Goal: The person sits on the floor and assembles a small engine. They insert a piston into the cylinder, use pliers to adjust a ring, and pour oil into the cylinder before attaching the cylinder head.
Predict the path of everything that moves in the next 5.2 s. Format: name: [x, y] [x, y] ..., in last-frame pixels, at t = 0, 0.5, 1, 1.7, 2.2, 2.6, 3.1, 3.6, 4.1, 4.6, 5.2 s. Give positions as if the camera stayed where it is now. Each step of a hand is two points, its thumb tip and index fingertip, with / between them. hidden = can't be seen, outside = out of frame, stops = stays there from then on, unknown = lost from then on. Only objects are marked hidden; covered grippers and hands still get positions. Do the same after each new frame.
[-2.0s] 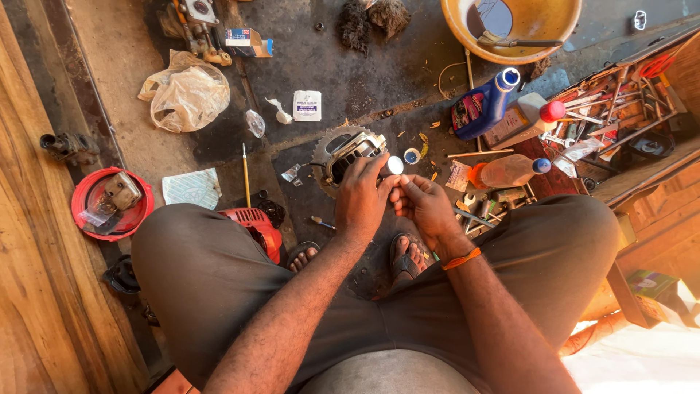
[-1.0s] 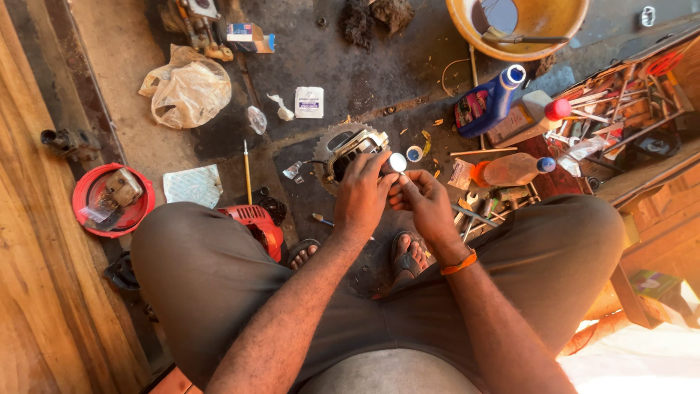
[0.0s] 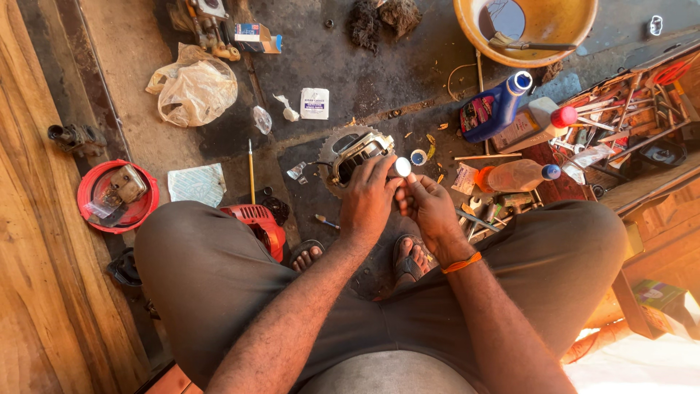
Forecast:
small engine crankcase with orange pull-start handle: [361, 155] [361, 155] [359, 155] [359, 157] [375, 172] [365, 167] [363, 155] stops
silver piston: [401, 167] [402, 167] [400, 166] [400, 168] [385, 151] [370, 126] [364, 109] [358, 106] [351, 107] [352, 110] [356, 107]
left hand: [399, 180]/[390, 155] [398, 182]/[390, 157] [398, 180]/[389, 156] [401, 180]/[390, 155] [384, 161]/[377, 142] [368, 134]/[365, 120] [363, 111]/[360, 106] [360, 108]/[357, 101] [353, 108]/[349, 102] [346, 121]/[347, 98] [351, 125]/[351, 106]
right hand: [411, 175]/[401, 185] [410, 179]/[404, 183] [410, 175]/[399, 187] [413, 190]/[410, 187] [369, 204]/[391, 170] [349, 188]/[378, 166] [382, 124]/[391, 113] [367, 115]/[369, 107] [355, 114]/[363, 113] [361, 112]/[366, 113] [364, 116]/[369, 115]

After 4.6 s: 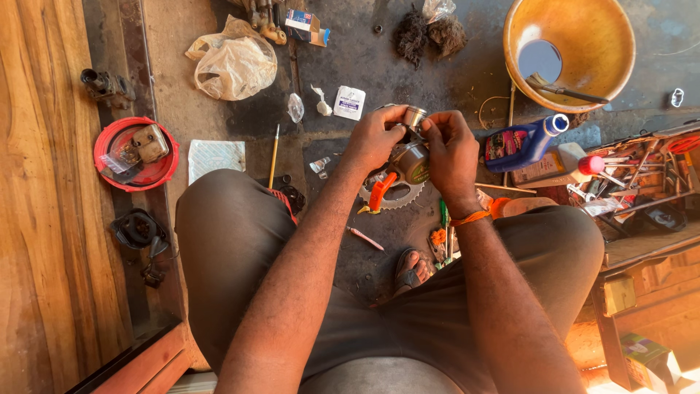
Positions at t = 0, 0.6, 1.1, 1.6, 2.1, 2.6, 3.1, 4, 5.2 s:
small engine crankcase with orange pull-start handle: [408, 160] [410, 163] [413, 163] [417, 164] [418, 166] [421, 167] [418, 166] [415, 165] [409, 167]
silver piston: [413, 117] [418, 115] [419, 116] [422, 118] [428, 119] [434, 120] [426, 121] [416, 123] [414, 124]
left hand: [404, 127]/[408, 105] [406, 132]/[410, 113] [412, 132]/[409, 110] [413, 130]/[413, 109] [417, 128]/[415, 110] [420, 133]/[421, 117] [415, 134]/[409, 101] [417, 137]/[412, 120] [414, 139]/[410, 121]
right hand: [426, 122]/[430, 123] [427, 126]/[431, 126] [426, 126]/[432, 126] [431, 129]/[439, 112] [430, 120]/[432, 113] [437, 121]/[437, 115] [431, 128]/[432, 110] [421, 129]/[431, 121] [425, 137]/[427, 135]

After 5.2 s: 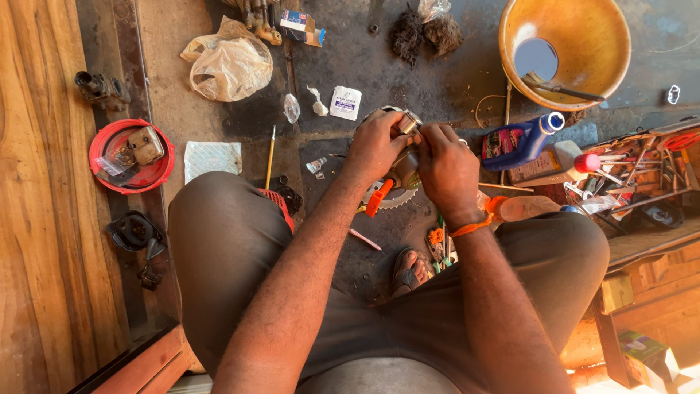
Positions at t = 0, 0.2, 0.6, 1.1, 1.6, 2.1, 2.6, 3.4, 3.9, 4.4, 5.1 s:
small engine crankcase with orange pull-start handle: [404, 166] [404, 167] [406, 167] [399, 163] [390, 152] [386, 164] [380, 168] [377, 171] [376, 167] [375, 168] [403, 177]
silver piston: [408, 124] [408, 124] [409, 123] [411, 121] [386, 115] [376, 139] [367, 142] [359, 144] [358, 142] [360, 142] [405, 146]
left hand: [409, 139]/[404, 120] [409, 139]/[403, 121] [411, 138]/[402, 122] [414, 132]/[405, 124] [387, 111]/[384, 127] [376, 133]/[374, 143] [367, 138]/[368, 148] [360, 140]/[365, 146] [363, 138]/[367, 145] [370, 137]/[376, 139] [406, 163]/[401, 137]
right hand: [418, 137]/[421, 135] [417, 137]/[423, 134] [416, 133]/[419, 134] [391, 187]/[414, 134] [379, 177]/[388, 124] [378, 192]/[378, 143] [388, 136]/[387, 130] [360, 140]/[358, 137] [358, 142]/[354, 138] [371, 180]/[395, 163] [391, 208]/[411, 171]

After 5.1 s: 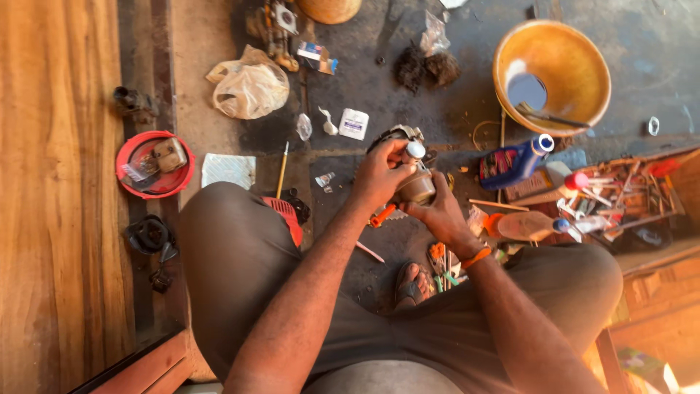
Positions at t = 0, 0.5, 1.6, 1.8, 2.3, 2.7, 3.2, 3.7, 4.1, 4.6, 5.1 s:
small engine crankcase with orange pull-start handle: [411, 180] [435, 186] [415, 278] [430, 282] [422, 279] [426, 290] [418, 291] [414, 301] [416, 296] [418, 304] [421, 301]
silver piston: [413, 152] [422, 145] [395, 240] [412, 240] [406, 231] [411, 239] [402, 238] [412, 246] [403, 245] [409, 250] [403, 247]
small green-handled screwdriver: hidden hidden hidden hidden hidden [483, 275] [459, 272] [449, 273] [461, 279] [453, 284] [460, 283]
left hand: [414, 167]/[410, 144] [426, 157]/[417, 148] [409, 258]/[386, 236] [422, 257]/[401, 233] [412, 251]/[397, 228] [428, 258]/[401, 235] [415, 259]/[393, 235] [419, 265]/[401, 243] [415, 260]/[393, 237] stops
right hand: [401, 206]/[418, 175] [422, 208]/[452, 177] [493, 287]/[496, 270] [491, 285]/[488, 263] [524, 321]/[515, 315] [471, 282]/[469, 253] [444, 273]/[442, 253] [430, 272]/[432, 257] [446, 280]/[447, 263] [435, 279]/[438, 266] [443, 279]/[446, 269]

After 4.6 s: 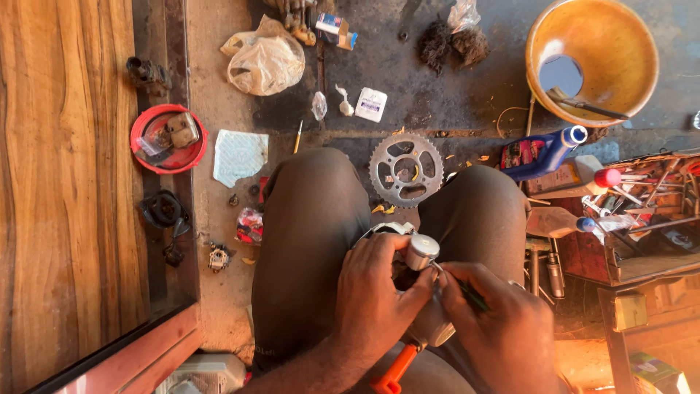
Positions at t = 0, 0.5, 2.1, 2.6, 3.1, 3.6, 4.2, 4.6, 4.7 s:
small engine crankcase with orange pull-start handle: [427, 310] [430, 307] hidden [441, 293] [454, 293] [455, 273] [455, 283] [449, 311] [442, 309]
silver piston: [421, 252] [415, 248] hidden [430, 254] [442, 268] [450, 251] [450, 265] [439, 284] [429, 272]
right hand: [447, 284]/[450, 269] [455, 285]/[459, 273] [571, 309]/[537, 281] [586, 284]/[571, 278] [474, 210]/[469, 202] [428, 210]/[422, 204] [445, 209]/[451, 201] [541, 189]/[535, 186] [549, 248]/[537, 240]

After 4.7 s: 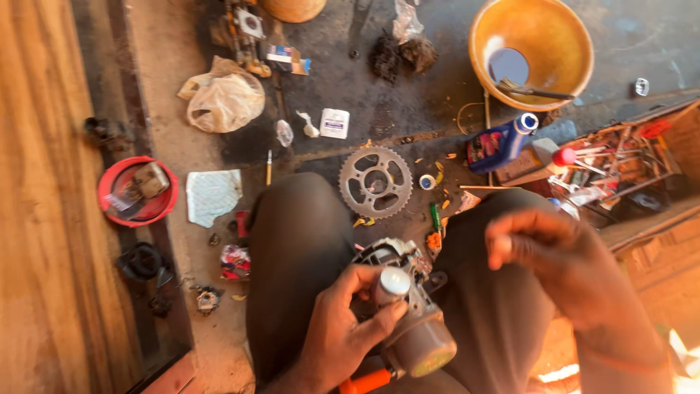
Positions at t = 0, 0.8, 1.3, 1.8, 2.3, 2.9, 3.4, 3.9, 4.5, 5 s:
small engine crankcase with orange pull-start handle: [409, 320] [416, 314] [422, 317] [418, 319] [406, 323] [409, 324] [411, 322] [409, 322] [411, 319] [421, 308]
silver piston: [392, 286] [398, 270] [402, 272] [399, 275] [396, 275] [398, 275] [397, 274] [396, 272] [397, 268] [401, 263]
left hand: [401, 308]/[391, 280] [411, 293]/[391, 267] [413, 294]/[391, 266] [408, 298]/[388, 268] [409, 297]/[387, 267] [409, 294]/[389, 268] [411, 295]/[387, 267] [408, 293]/[388, 264] [412, 286]/[389, 257] [413, 278]/[394, 253]
right hand: [499, 242]/[489, 235] [425, 283]/[417, 282] [425, 283]/[420, 284] [422, 285]/[419, 287] [415, 293]/[421, 282] [416, 292]/[423, 284] [413, 285]/[414, 286] [414, 286]/[420, 280] [426, 295]/[417, 278] [413, 358]/[429, 267]

